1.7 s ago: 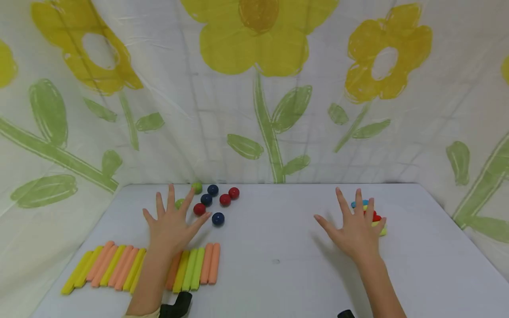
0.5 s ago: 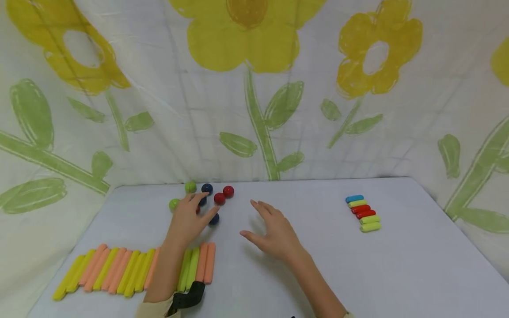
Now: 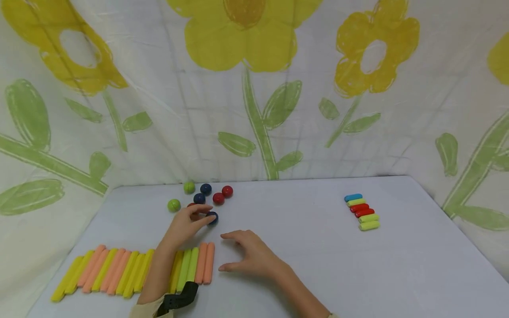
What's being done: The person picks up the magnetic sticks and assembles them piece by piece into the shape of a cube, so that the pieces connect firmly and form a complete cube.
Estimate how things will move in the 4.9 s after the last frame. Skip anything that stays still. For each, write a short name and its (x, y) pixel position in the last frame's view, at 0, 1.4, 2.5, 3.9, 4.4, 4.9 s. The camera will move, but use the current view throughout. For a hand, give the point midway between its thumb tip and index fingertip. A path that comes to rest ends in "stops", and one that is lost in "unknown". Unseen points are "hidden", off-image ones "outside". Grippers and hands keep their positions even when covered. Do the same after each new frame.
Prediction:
dark blue magnetic ball: (212, 217) (212, 218) (228, 207) (271, 184) (279, 180) (287, 175)
long pink magnetic stick: (209, 262) (213, 264) (249, 224) (281, 199) (287, 195) (294, 192)
red magnetic ball: (219, 199) (219, 199) (219, 199) (219, 199) (221, 200) (227, 206)
left hand: (209, 214) (210, 215) (224, 202) (215, 192) (219, 200) (224, 204)
right hand: (218, 253) (203, 265) (243, 227) (274, 203) (281, 199) (287, 194)

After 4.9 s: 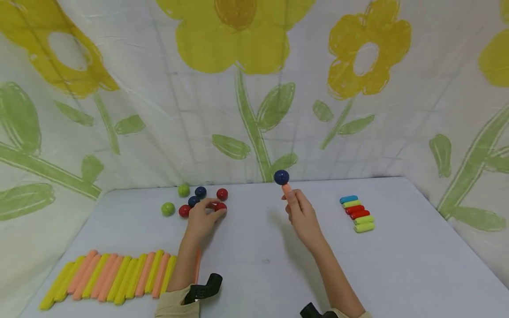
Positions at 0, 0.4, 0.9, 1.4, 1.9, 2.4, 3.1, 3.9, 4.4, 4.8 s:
dark blue magnetic ball: (282, 177) (294, 173) (305, 183) (307, 192) (298, 194) (292, 206) (289, 209) stops
long pink magnetic stick: (289, 194) (294, 200) (285, 199) (281, 197) (273, 196) (270, 206) (268, 211) stops
red magnetic ball: (221, 208) (230, 203) (249, 201) (255, 202) (249, 198) (249, 207) stops
left hand: (219, 207) (228, 201) (247, 200) (253, 200) (246, 196) (244, 205) (243, 210) (214, 226) (191, 242) (198, 251)
right hand: (282, 196) (286, 191) (284, 195) (284, 192) (295, 190) (292, 200) (287, 208) stops

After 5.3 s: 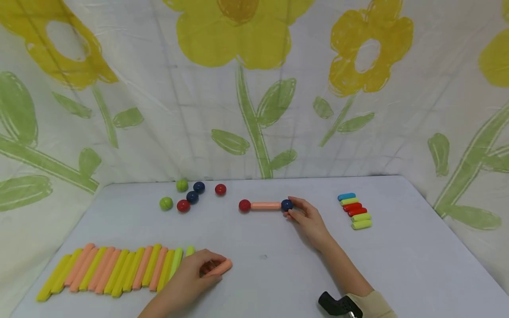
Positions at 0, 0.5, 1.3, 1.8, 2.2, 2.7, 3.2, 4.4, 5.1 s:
dark blue magnetic ball: (286, 206) (287, 205) (289, 205) (289, 235) (292, 262) (292, 266) (293, 258) stops
long pink magnetic stick: (266, 206) (266, 206) (266, 206) (272, 220) (280, 239) (284, 241) (288, 233) stops
red magnetic ball: (244, 206) (244, 206) (244, 206) (255, 206) (269, 217) (277, 217) (281, 213) stops
long pink magnetic stick: (218, 269) (226, 252) (242, 223) (241, 217) (253, 222) (257, 221) (261, 214) stops
red magnetic ball: (220, 189) (220, 189) (220, 189) (220, 189) (220, 189) (220, 189) (220, 189) (220, 194) (225, 200)
left hand: (222, 269) (228, 242) (241, 214) (242, 214) (254, 220) (249, 219) (236, 206) (225, 190) (226, 198)
right hand: (286, 205) (286, 205) (286, 204) (281, 215) (273, 215) (273, 216) (277, 212) stops

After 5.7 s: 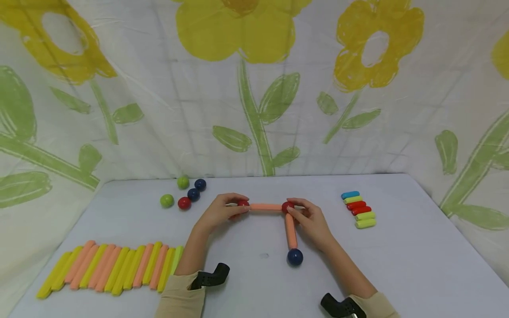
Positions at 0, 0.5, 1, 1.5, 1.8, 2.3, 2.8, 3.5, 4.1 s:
long lime green magnetic stick: (192, 261) (192, 261) (192, 261) (192, 261) (192, 261) (198, 268) (210, 263) (227, 244) (235, 232)
left hand: (245, 205) (246, 208) (241, 206) (219, 212) (204, 225) (209, 249) (221, 247) (233, 231) (236, 220)

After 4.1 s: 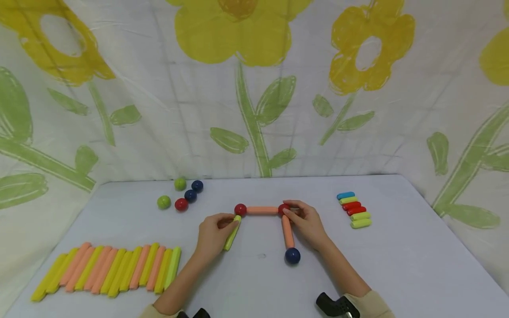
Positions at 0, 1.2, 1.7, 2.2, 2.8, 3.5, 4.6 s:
dark blue magnetic ball: (293, 255) (255, 264) (235, 267) stops
long pink magnetic stick: (288, 231) (270, 244) (259, 256) (259, 263) stops
red magnetic ball: (284, 209) (283, 224) (281, 245) (286, 261) stops
long pink magnetic stick: (262, 210) (266, 211) (273, 224) (282, 237) stops
red magnetic ball: (240, 210) (250, 199) (264, 204) (279, 213) stops
long lime green magnetic stick: (233, 232) (238, 214) (247, 211) (258, 216) stops
red magnetic ball: (181, 204) (181, 204) (181, 204) (181, 204) (181, 204) (181, 204) (195, 200)
left hand: (233, 221) (236, 213) (240, 212) (253, 217) (244, 208) (185, 194) (194, 198)
right hand: (281, 207) (280, 215) (280, 226) (276, 213) stops

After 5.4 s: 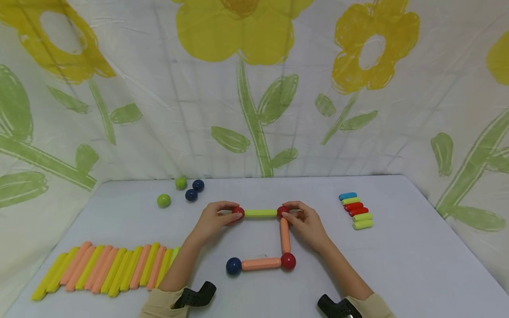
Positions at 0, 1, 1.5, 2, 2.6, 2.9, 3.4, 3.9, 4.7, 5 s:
long lime green magnetic stick: (174, 257) (174, 257) (174, 257) (188, 265) (198, 266) (207, 256) (232, 236) (236, 236) stops
left hand: (236, 211) (215, 209) (178, 234) (193, 256) (204, 260) (213, 241) (226, 221) (230, 223) (193, 234) (174, 248)
right hand: (280, 211) (279, 211) (279, 211) (278, 211) (278, 211) (278, 211) (278, 211) (278, 211) (322, 210) (353, 219)

